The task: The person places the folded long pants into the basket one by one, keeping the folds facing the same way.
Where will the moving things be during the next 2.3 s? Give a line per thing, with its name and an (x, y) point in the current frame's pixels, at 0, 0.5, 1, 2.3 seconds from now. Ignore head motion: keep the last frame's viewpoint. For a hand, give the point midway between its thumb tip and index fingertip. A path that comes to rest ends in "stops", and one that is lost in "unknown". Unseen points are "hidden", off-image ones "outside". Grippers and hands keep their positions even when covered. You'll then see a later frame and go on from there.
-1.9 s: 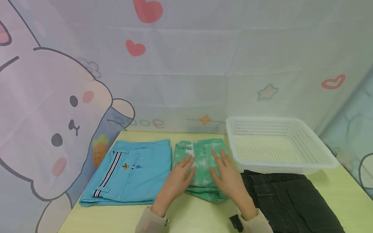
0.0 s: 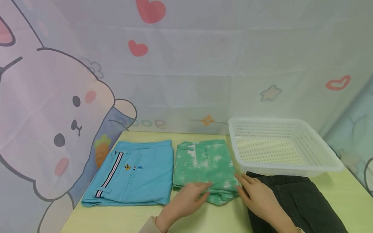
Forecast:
left hand: (210, 184) (214, 188) (220, 188) (237, 201)
right hand: (230, 177) (238, 179) (249, 184) (281, 201)

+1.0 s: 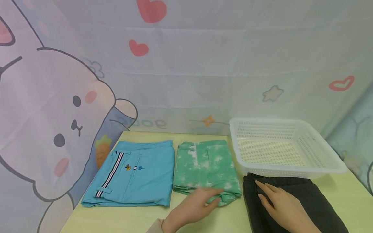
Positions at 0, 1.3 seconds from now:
left hand: (220, 190) (238, 202)
right hand: (250, 185) (282, 202)

